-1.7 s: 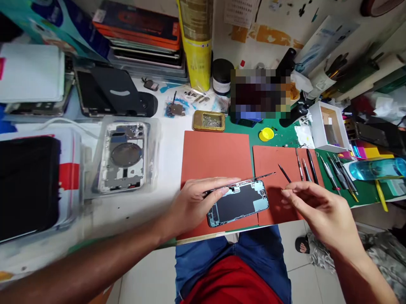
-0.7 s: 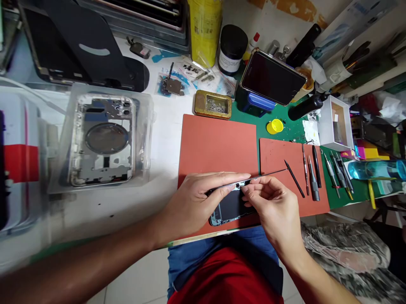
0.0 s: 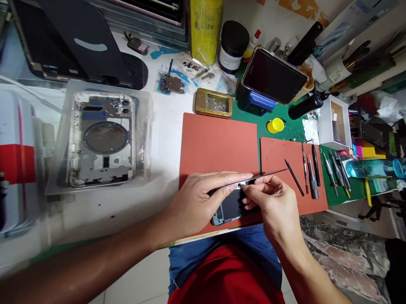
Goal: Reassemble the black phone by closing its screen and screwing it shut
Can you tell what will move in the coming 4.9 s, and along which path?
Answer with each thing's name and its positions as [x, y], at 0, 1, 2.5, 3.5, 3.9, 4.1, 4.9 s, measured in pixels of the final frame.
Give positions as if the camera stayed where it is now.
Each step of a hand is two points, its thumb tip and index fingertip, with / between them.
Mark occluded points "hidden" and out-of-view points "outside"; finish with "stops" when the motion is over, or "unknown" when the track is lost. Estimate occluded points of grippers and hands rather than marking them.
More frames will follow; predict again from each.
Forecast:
right hand: [241, 183]/[253, 184] [241, 183]/[252, 187] [243, 184]/[246, 185] [247, 185]/[252, 193] [261, 203]/[250, 193] [256, 207]/[245, 194] [247, 206]/[244, 199]

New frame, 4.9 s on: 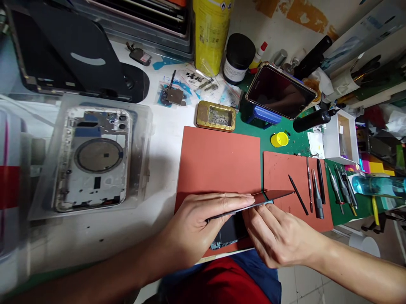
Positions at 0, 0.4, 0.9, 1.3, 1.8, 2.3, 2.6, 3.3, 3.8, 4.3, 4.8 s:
black phone with hinged-open screen: [239, 215] [239, 214] [238, 214] [238, 214] [241, 214] [246, 213] stops
grey precision screwdriver: [317, 198] [317, 198] [317, 198] [317, 198] [317, 198] [317, 198] [317, 198] [321, 196] [368, 201] [320, 173] [318, 172]
right hand: [248, 229]/[245, 219] [247, 232]/[245, 222] [249, 229]/[246, 222] [250, 231]/[244, 221] [257, 252]/[246, 236] [255, 256]/[241, 237] [253, 253]/[240, 232] [330, 203]/[320, 201] [371, 203]/[360, 197] [324, 169]/[328, 164] [324, 169]/[324, 165]

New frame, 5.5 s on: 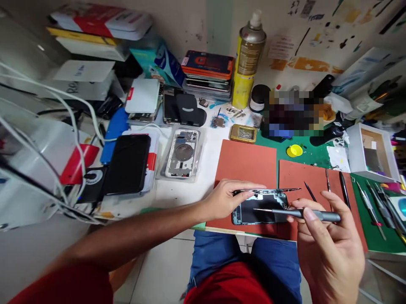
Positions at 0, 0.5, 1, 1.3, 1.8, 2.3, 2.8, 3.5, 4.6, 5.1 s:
grey precision screwdriver: [304, 215] [281, 216] [279, 218] [278, 214] [279, 218] [280, 219] [280, 222] [274, 223] [270, 226] [274, 228]
right hand: [308, 210]/[321, 195] [284, 214]/[296, 200] [284, 209]/[294, 199] [277, 207]/[291, 198] [277, 211]/[294, 199] [274, 213]/[297, 205] [275, 216]/[299, 208] [265, 223]/[293, 210] [264, 224]/[283, 217] [264, 228]/[287, 217]

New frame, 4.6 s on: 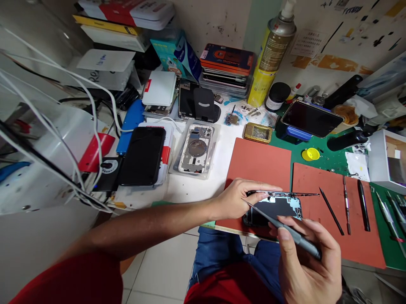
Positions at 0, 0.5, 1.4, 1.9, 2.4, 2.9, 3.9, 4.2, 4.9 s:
grey precision screwdriver: [288, 231] [292, 233] [299, 240] [298, 240] [299, 240] [299, 241] [301, 243] [301, 244] [330, 261]
right hand: [281, 228]/[303, 223] [280, 232]/[307, 223] [287, 239]/[312, 228] [288, 238]/[310, 228] [287, 237]/[310, 228] [286, 238]/[310, 227] [286, 241]/[312, 231] [286, 240]/[312, 230] [311, 251]/[358, 247]

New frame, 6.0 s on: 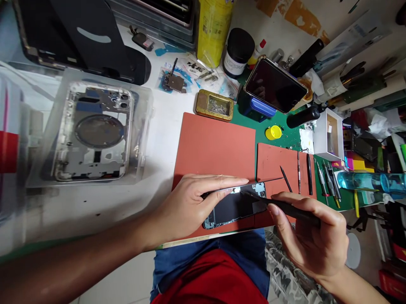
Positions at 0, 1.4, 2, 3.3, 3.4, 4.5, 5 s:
grey precision screwdriver: [285, 208] [273, 204] [272, 203] [270, 204] [270, 204] [274, 206] [347, 218]
left hand: [230, 188]/[250, 181] [230, 188]/[250, 182] [231, 188]/[251, 182] [231, 189]/[252, 183] [231, 189]/[252, 183] [230, 188]/[250, 183] [229, 187]/[237, 183]
right hand: [270, 210]/[286, 214] [261, 205]/[267, 201] [268, 203]/[264, 202] [265, 204]/[262, 210] [266, 203]/[262, 210] [263, 197]/[262, 206] [341, 217]/[348, 222]

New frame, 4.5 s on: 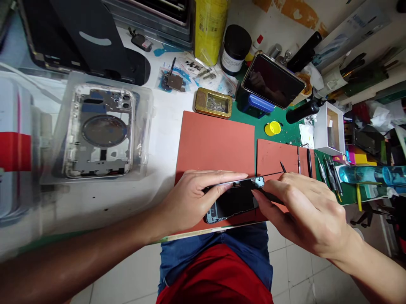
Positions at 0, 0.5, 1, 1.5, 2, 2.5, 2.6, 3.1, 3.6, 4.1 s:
black phone with hinged-open screen: [233, 195] [238, 194] [240, 194] [243, 195] [237, 190] [238, 192] [241, 192] [246, 190] stops
grey precision screwdriver: [271, 197] [347, 210] [323, 179] stops
left hand: [231, 182]/[249, 177] [230, 181]/[237, 178] unknown
right hand: [262, 190]/[260, 198] [341, 209]/[348, 214] [321, 179]/[315, 178] [270, 200]/[267, 200] [242, 182]/[239, 195] [244, 186]/[240, 200] [246, 195]/[240, 209] [237, 173]/[232, 211] [242, 170]/[234, 209] [240, 179]/[233, 209]

